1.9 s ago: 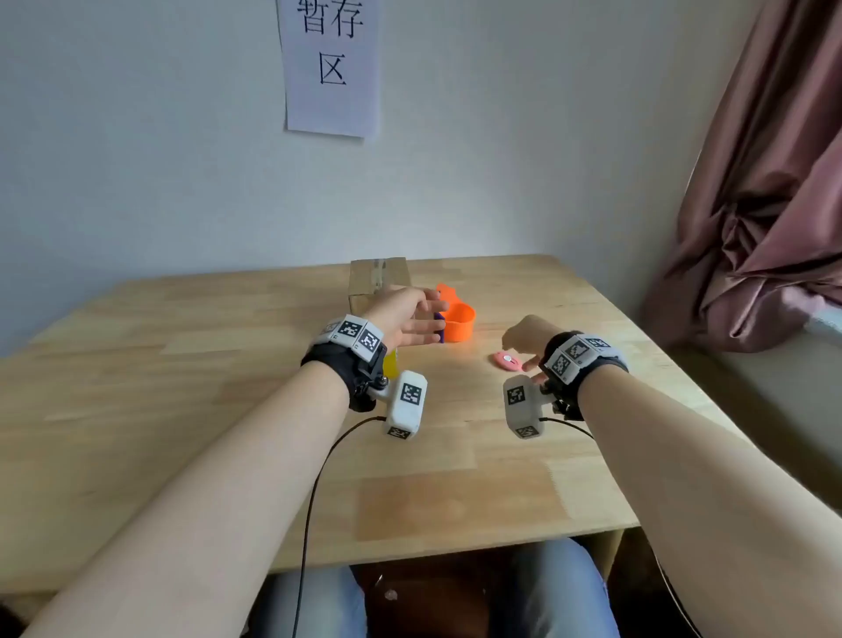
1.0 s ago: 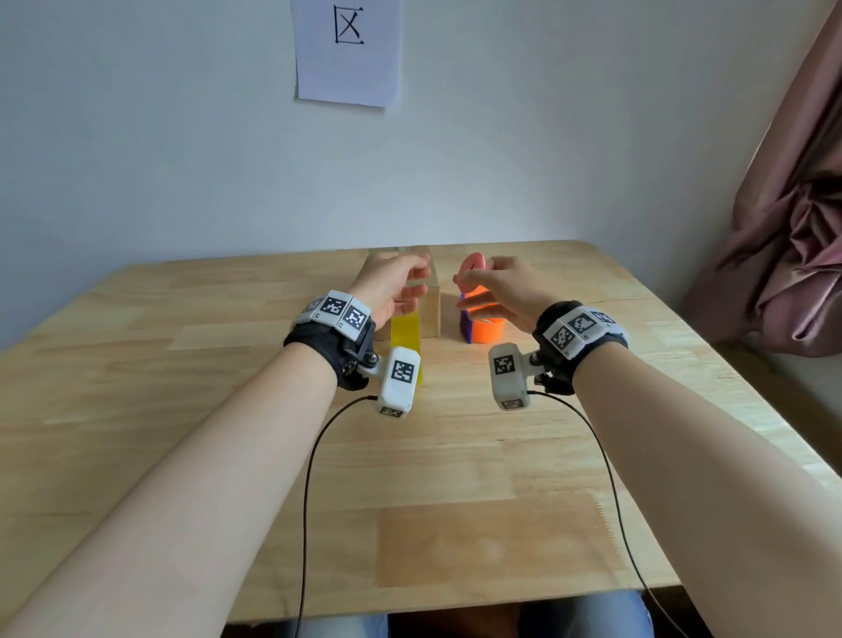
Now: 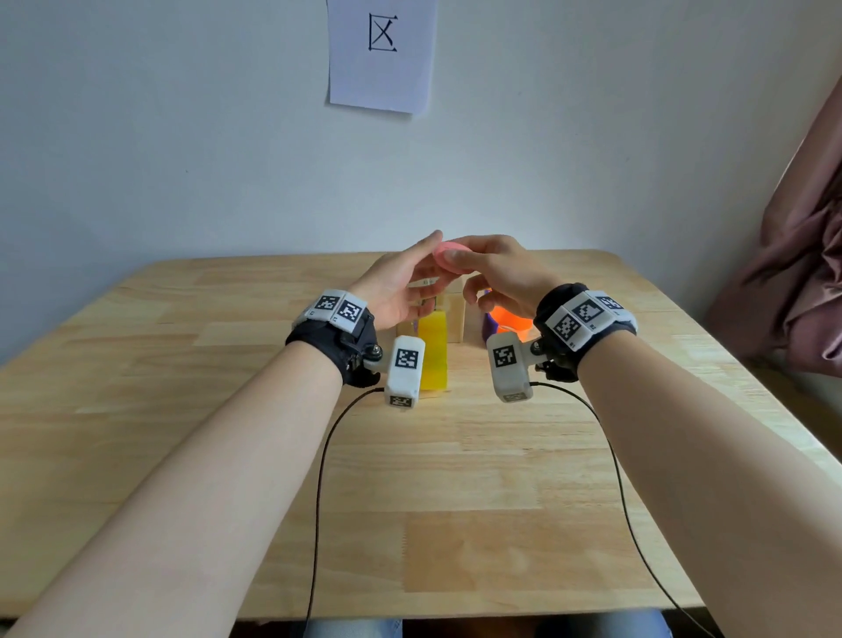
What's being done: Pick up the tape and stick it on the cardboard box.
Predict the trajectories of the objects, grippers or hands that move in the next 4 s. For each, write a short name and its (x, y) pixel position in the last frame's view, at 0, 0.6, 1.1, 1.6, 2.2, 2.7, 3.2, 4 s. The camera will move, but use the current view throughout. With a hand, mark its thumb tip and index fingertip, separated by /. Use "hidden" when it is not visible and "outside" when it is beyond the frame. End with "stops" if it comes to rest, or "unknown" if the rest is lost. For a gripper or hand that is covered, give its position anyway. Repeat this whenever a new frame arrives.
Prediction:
small pink round cutter: (451, 254) (461, 275) (446, 288) (441, 293) (430, 294) (424, 294) (449, 300) (512, 358)
left hand: (442, 233)/(457, 257) (413, 303)/(408, 310) (437, 313)/(438, 323) (437, 314)/(434, 314) (438, 315)/(431, 308) (437, 313)/(431, 307) (437, 315)/(427, 301) (445, 308)/(425, 300)
right hand: (445, 252)/(437, 257) (452, 278)/(453, 279) (439, 293)/(444, 297) (434, 296)/(436, 297) (425, 299)/(425, 300) (420, 298)/(424, 301) (448, 303)/(455, 306) (499, 352)/(513, 362)

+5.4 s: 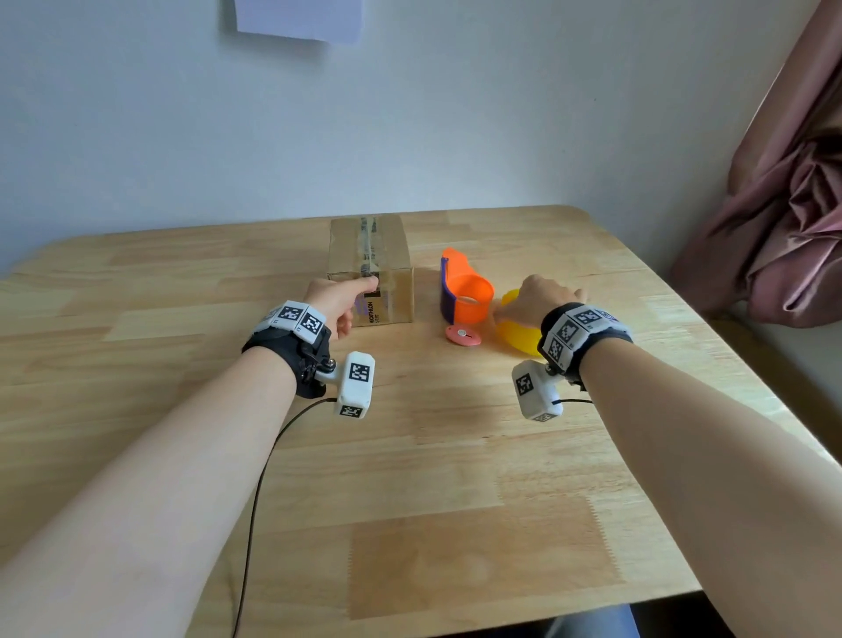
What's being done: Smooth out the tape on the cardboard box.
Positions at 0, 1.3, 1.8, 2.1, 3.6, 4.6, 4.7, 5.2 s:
left hand: (379, 283)/(364, 296) (368, 286)/(364, 298) (324, 265)/(322, 269) (344, 263)/(339, 259) (352, 271)/(335, 272) (350, 266)/(335, 270) (351, 266)/(335, 270) (352, 271)/(344, 283)
right hand: (492, 315)/(526, 311) (355, 280)/(372, 280) (358, 298)/(375, 277) (350, 282)/(376, 275) (363, 299)/(377, 274) (363, 287)/(371, 277) (364, 291)/(371, 280) (429, 291)/(382, 267)

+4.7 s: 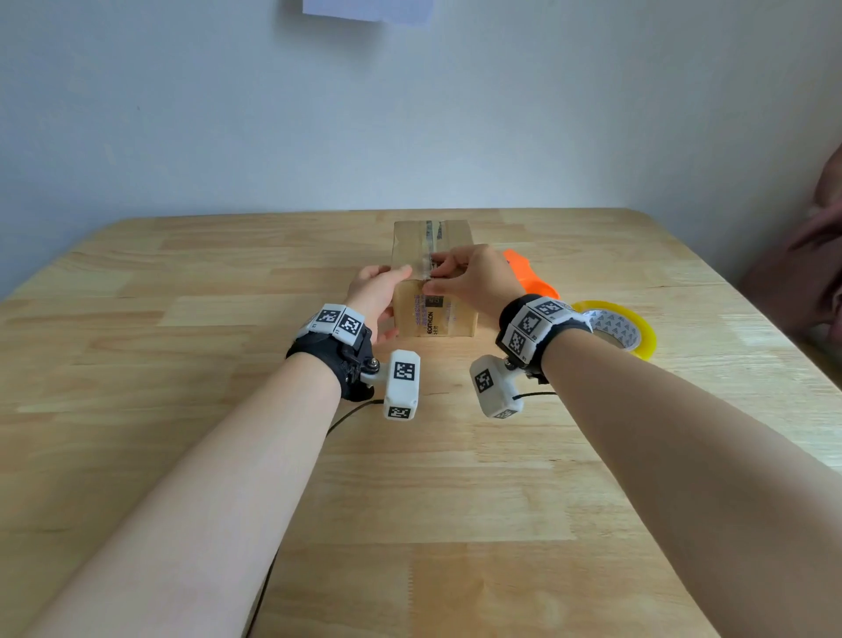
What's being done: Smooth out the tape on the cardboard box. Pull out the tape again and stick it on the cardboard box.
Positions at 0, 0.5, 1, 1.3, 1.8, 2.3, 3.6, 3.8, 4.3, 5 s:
yellow tape roll: (612, 330) (612, 330) (612, 330) (594, 343) (560, 344) (459, 370) (460, 372) (451, 375) (454, 386) (453, 375)
left hand: (413, 266)/(394, 268) (415, 272)/(403, 283) (461, 310)/(458, 339) (475, 337)/(461, 355) (522, 301)/(525, 341) (474, 348)/(465, 348) (477, 331)/(468, 342) (458, 310)/(457, 337) (443, 339)/(460, 347) (460, 339)/(469, 340)
right hand: (425, 293)/(434, 282) (493, 297)/(446, 269) (570, 316)/(550, 321) (563, 361)/(589, 323) (526, 303)/(551, 275) (471, 320)/(465, 309) (457, 316)/(460, 322) (462, 327)/(458, 314) (438, 369)/(453, 358) (467, 343)/(470, 309)

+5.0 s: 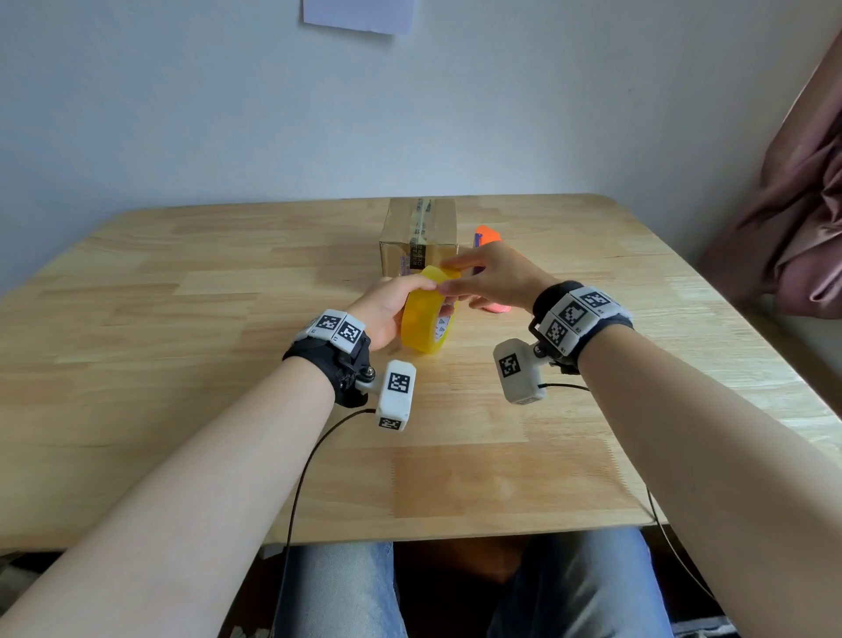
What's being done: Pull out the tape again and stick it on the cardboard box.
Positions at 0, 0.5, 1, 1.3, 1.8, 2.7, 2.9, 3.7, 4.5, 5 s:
left hand: (435, 287)/(443, 291) (456, 281)/(452, 296) (452, 291)/(458, 299) (443, 290)/(448, 299) (452, 289)/(454, 297) (446, 289)/(448, 301) (456, 274)/(445, 293) (450, 277)/(446, 288) (464, 281)/(463, 268) (465, 288)/(457, 265)
right hand: (439, 286)/(444, 264) (452, 272)/(445, 271) (451, 269)/(451, 274) (443, 272)/(438, 267) (445, 261)/(445, 273) (451, 261)/(452, 267) (455, 257)/(455, 264) (458, 262)/(456, 266) (460, 267)/(462, 256) (457, 263)/(465, 268)

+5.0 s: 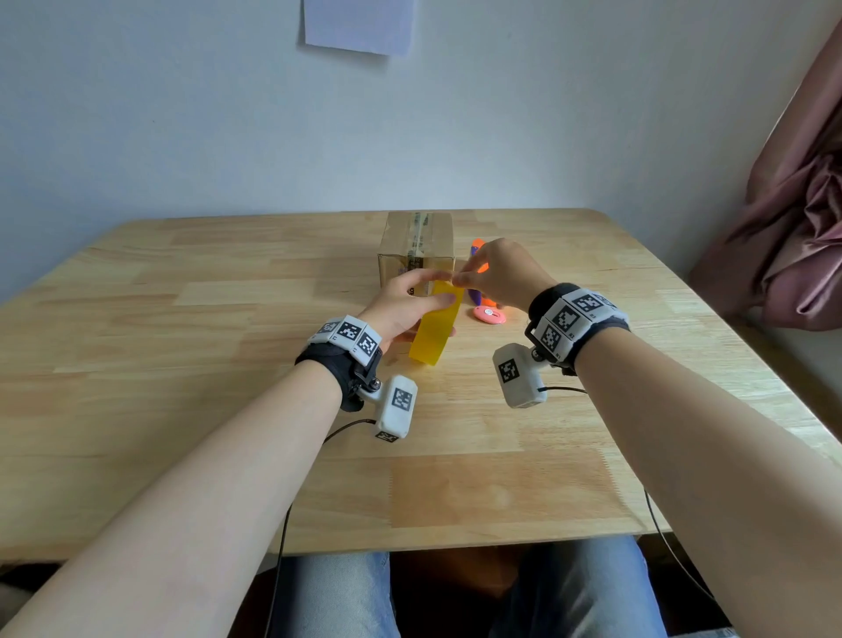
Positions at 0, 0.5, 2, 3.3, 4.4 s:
left hand: (461, 299)/(454, 277) (463, 283)/(449, 273) (437, 268)/(426, 263) (449, 273)/(449, 273) (442, 277)/(444, 275)
right hand: (453, 276)/(462, 280) (444, 260)/(456, 263) (450, 269)/(446, 267) (454, 270)/(463, 254) (448, 277)/(449, 278)

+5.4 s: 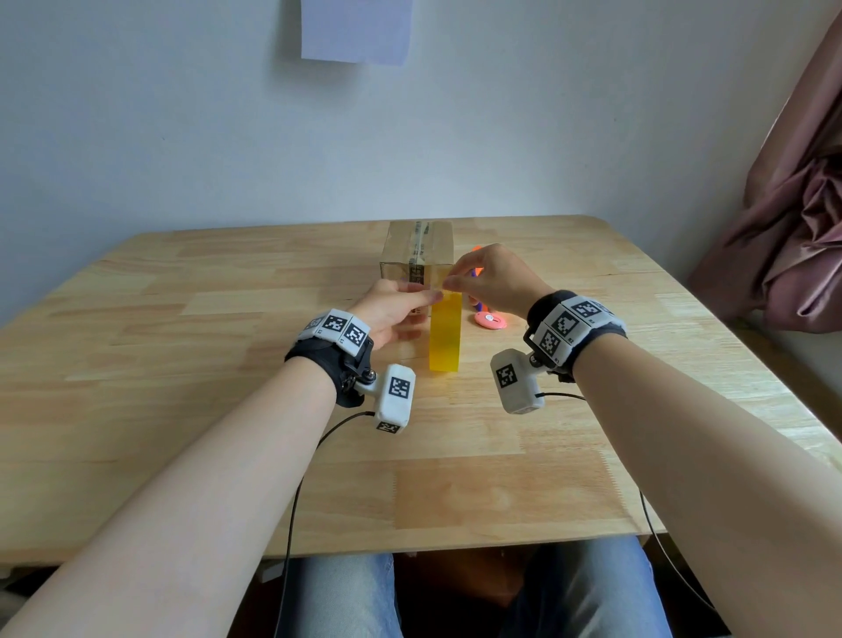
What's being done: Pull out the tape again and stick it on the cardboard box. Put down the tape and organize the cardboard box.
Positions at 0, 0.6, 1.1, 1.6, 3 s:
yellow tape roll: (445, 330) (448, 339) (541, 277) (576, 293) (566, 291)
cardboard box: (417, 262) (417, 262) (417, 262) (417, 262) (412, 282)
left hand: (445, 298)/(430, 294) (446, 334)/(443, 328) (477, 278)/(482, 269) (484, 257)/(495, 247) (394, 275)/(391, 265)
right hand: (446, 280)/(449, 283) (442, 307)/(458, 326) (513, 266)/(528, 269) (554, 301)/(560, 298) (486, 300)/(498, 313)

